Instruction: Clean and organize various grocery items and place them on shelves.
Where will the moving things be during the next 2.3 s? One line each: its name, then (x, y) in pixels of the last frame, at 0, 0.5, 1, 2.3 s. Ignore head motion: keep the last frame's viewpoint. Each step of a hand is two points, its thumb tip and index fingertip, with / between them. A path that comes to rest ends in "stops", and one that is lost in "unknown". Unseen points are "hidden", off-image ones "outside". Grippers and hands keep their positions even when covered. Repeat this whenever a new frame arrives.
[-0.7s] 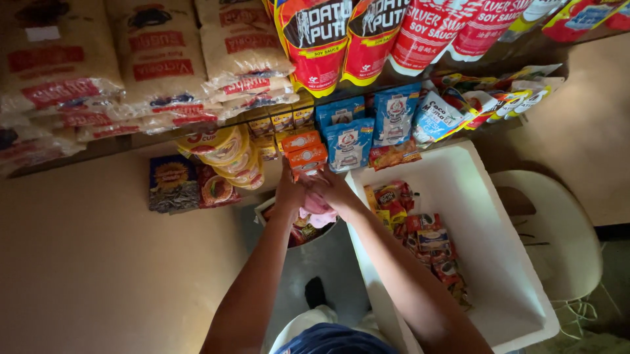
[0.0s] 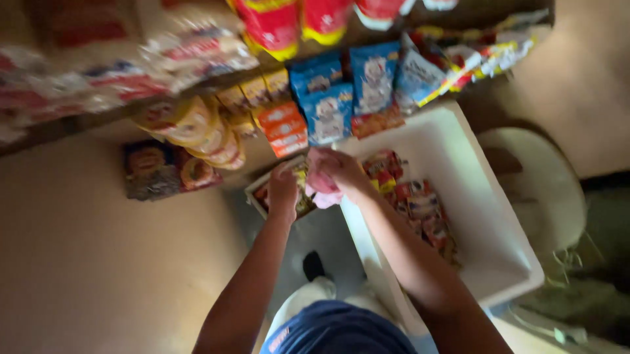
pink cloth: (322, 181) (404, 201) (431, 231) (414, 173)
left hand: (292, 180)/(285, 164) (397, 195)/(396, 184) (400, 216)/(397, 207) (389, 185)/(406, 180)
right hand: (322, 166)/(317, 156) (405, 200)/(405, 178) (430, 236)/(425, 222) (413, 177)/(420, 156)

